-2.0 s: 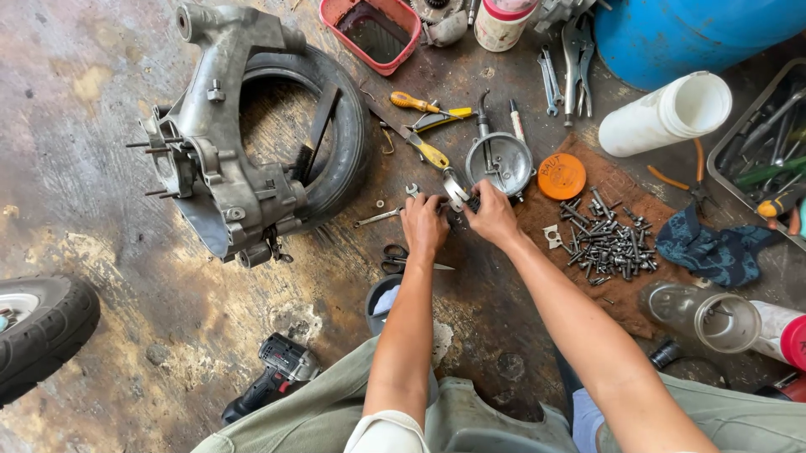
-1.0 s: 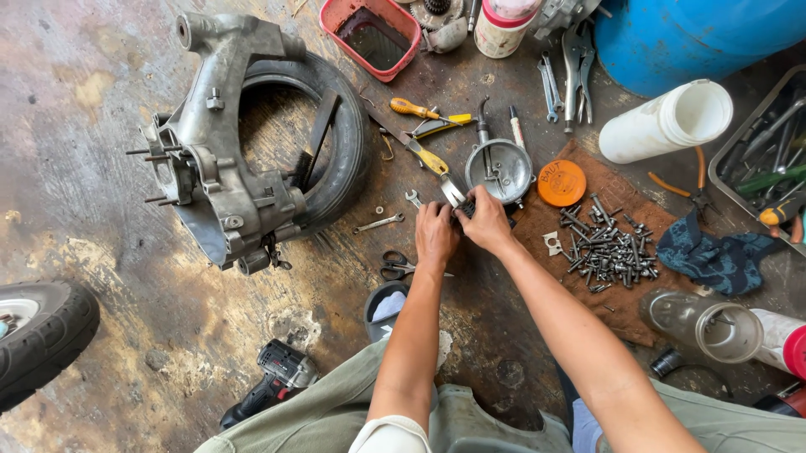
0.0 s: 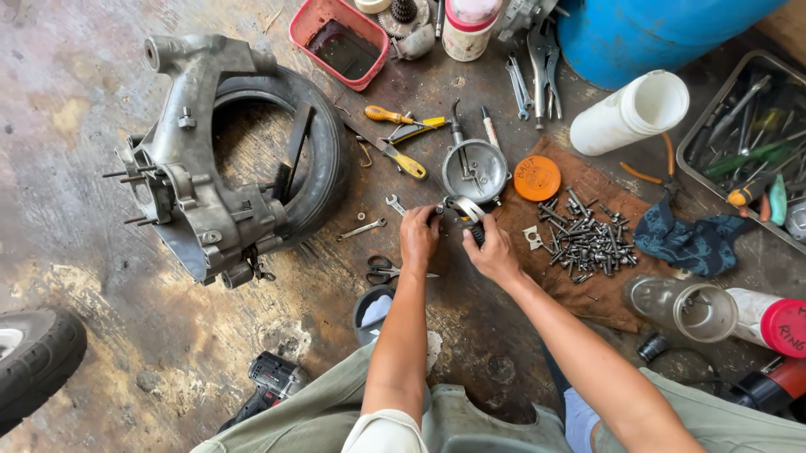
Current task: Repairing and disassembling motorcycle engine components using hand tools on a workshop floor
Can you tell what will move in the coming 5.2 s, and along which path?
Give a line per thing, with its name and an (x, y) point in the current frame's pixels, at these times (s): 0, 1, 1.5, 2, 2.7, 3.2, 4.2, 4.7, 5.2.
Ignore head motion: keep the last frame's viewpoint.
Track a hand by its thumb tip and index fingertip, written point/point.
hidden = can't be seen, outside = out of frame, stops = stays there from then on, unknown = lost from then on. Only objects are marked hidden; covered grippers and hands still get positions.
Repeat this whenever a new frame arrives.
claw hammer with black and yellow handle: (476, 228) (469, 223) (468, 221) (468, 230) (469, 234) (468, 229) (485, 253) (487, 250) (479, 219)
small beige gasket piece: (440, 209) hidden hidden hidden hidden hidden (420, 205) (422, 208) (434, 219)
left hand: (440, 218)/(437, 209) (438, 218)/(436, 211) (438, 220)/(436, 211) (437, 223)/(435, 215) (439, 224)/(437, 215) (437, 221)/(434, 214) (415, 211)/(412, 191) (415, 213)/(413, 199) (428, 217)/(431, 202)
right hand: (462, 233)/(475, 224) (448, 225)/(463, 222) (457, 229)/(465, 213) (457, 238)/(469, 226) (461, 243)/(472, 229) (459, 239)/(471, 229) (484, 261)/(490, 243) (483, 257)/(491, 241) (455, 224)/(459, 228)

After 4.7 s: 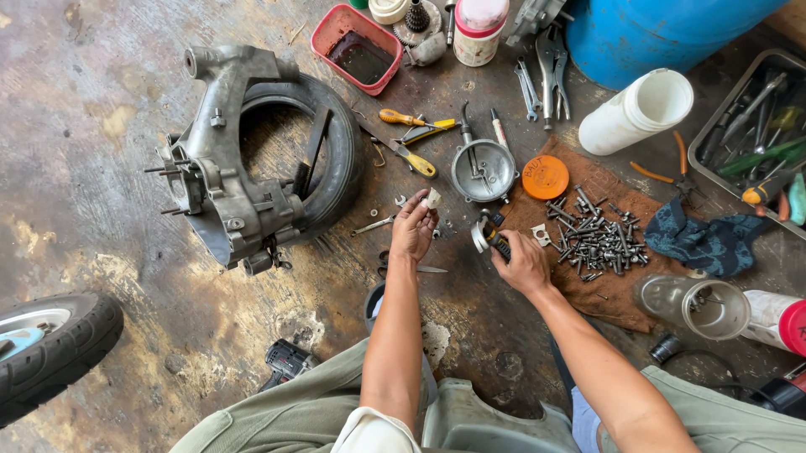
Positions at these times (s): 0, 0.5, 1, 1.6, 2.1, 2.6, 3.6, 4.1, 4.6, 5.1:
claw hammer with black and yellow handle: (497, 242) (485, 207) (490, 195) (463, 203) (458, 219) (467, 207) (484, 209) stops
small beige gasket piece: (432, 199) (442, 208) (453, 198) (446, 213) (441, 213) (448, 206) stops
small dark metal punch: hidden hidden hidden (407, 204) (414, 206) (418, 205) (440, 201) (440, 202) (443, 202) hidden
left hand: (425, 204)/(423, 191) (437, 206)/(440, 192) (444, 199)/(446, 182) (422, 206)/(412, 192) (425, 212)/(417, 199) (428, 210)/(420, 197) (440, 204)/(443, 191) (442, 203)/(444, 191) (445, 204)/(446, 199) (445, 205)/(445, 200)
right hand: (494, 248)/(502, 232) (461, 212)/(466, 216) (460, 200)/(477, 193) (451, 211)/(466, 205) (445, 225)/(463, 207) (458, 210)/(471, 199) (471, 205)/(484, 203) (468, 209)/(482, 205) (471, 207)/(484, 206) (467, 211)/(476, 204)

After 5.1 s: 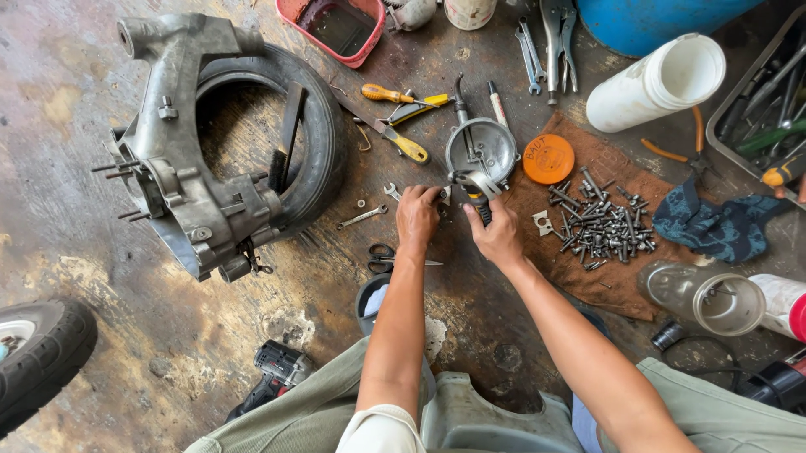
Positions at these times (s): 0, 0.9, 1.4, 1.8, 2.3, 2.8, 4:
claw hammer with black and yellow handle: (481, 206) (472, 216) (467, 215) (484, 214) (491, 223) (484, 220) (477, 218)
right hand: (466, 207)/(474, 199) (463, 221)/(476, 215) (458, 221)/(472, 213) (468, 215)/(480, 216) (477, 224)/(487, 218) (469, 222)/(479, 212) (463, 220)/(472, 211)

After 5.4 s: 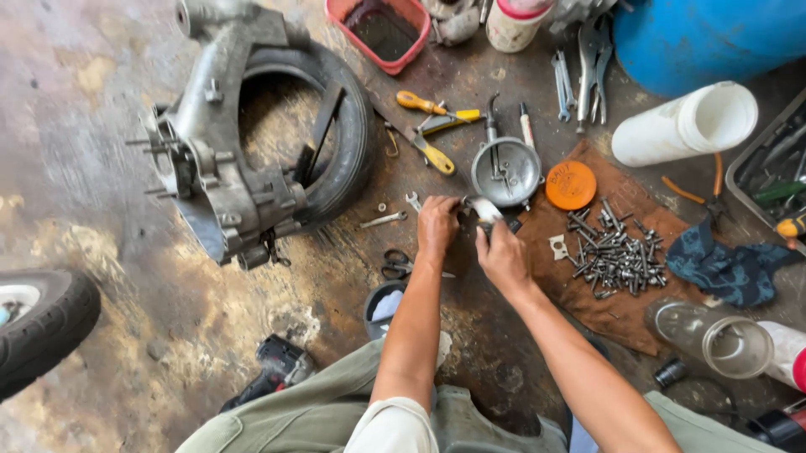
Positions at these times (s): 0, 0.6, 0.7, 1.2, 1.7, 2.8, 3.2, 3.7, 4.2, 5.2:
claw hammer with black and yellow handle: (487, 226) (486, 219) (492, 226) (500, 253) (508, 254) stops
small beige gasket piece: hidden (461, 206) (461, 211) (461, 194) (476, 191) (502, 195) (465, 203) (450, 200) (448, 198) (467, 194)
small dark metal punch: hidden hidden hidden (447, 192) hidden (497, 192) (448, 172) (423, 201) (423, 197) hidden
left hand: (461, 207)/(461, 202) (452, 211)/(457, 204) (454, 215)/(456, 208) (455, 196)/(453, 192) (469, 198)/(475, 178) (498, 197)/(501, 187) (447, 172)/(451, 166) (429, 208)/(427, 198) (431, 203)/(426, 194) (460, 198)/(457, 191)
right hand: (477, 229)/(491, 223) (477, 226)/(490, 223) (483, 229)/(496, 226) (495, 260)/(506, 241) (505, 203)/(508, 188) (516, 209)/(515, 194) (519, 180)/(514, 177) (458, 210)/(452, 188) (454, 205)/(448, 191) (471, 190)/(471, 186)

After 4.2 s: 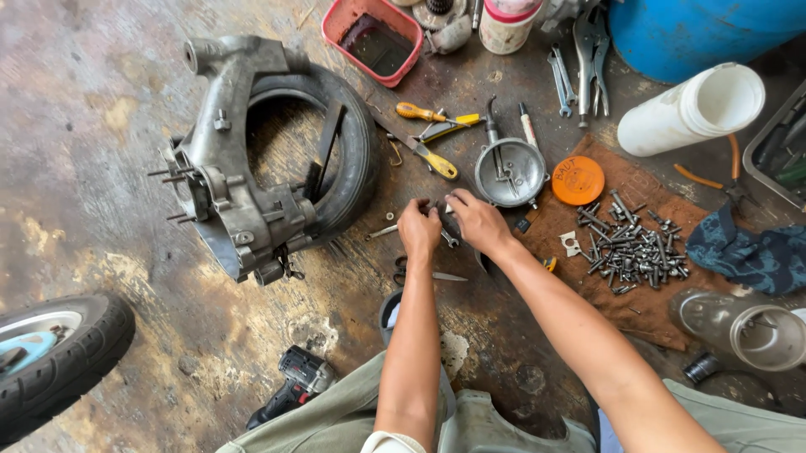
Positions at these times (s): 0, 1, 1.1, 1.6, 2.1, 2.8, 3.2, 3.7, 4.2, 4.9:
small beige gasket piece: (450, 206) (467, 202) (467, 200) hidden hidden hidden (382, 285) (359, 341) (363, 346) (369, 336)
black-handled scissors: (436, 274) (436, 274) (436, 274) (436, 274) (423, 274) (439, 253) (473, 211) (439, 311) (434, 335) (427, 331)
left hand: (434, 212)/(429, 203) (461, 206)/(458, 199) (461, 207)/(459, 201) (409, 197)/(402, 189) (404, 229)/(402, 222) (387, 273)/(386, 256) (383, 291)/(364, 253) (372, 338)/(362, 321) (368, 344)/(379, 339) (376, 339)/(381, 326)
right hand: (456, 213)/(449, 200) (470, 198)/(470, 193) (471, 198)/(470, 196) (462, 180)/(459, 177) (415, 283)/(417, 250) (429, 250)/(432, 237) (476, 213)/(498, 211) (480, 356)/(447, 286) (454, 393)/(420, 315) (445, 383)/(415, 326)

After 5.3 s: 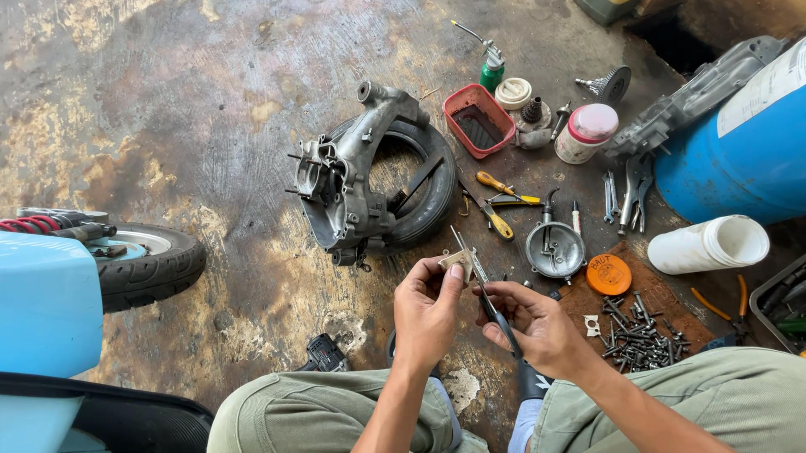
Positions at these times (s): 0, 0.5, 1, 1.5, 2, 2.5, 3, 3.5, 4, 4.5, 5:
left hand: (457, 272)/(461, 267) (457, 272)/(461, 268) (455, 271)/(459, 266) (453, 271)/(458, 268) (459, 277)/(463, 268) (456, 275)/(460, 273) (457, 277)/(460, 279) (456, 280)/(455, 283) (460, 284)/(460, 283) (461, 285)/(462, 282) (465, 283)/(454, 266)
right hand: (486, 338)/(475, 293) (486, 335)/(475, 296) (484, 333)/(475, 296) (485, 335)/(477, 299) (489, 337)/(479, 297) (490, 327)/(482, 292) (490, 326)/(483, 292) (497, 328)/(489, 295) (501, 331)/(489, 298) (504, 333)/(494, 301) (502, 323)/(496, 290)

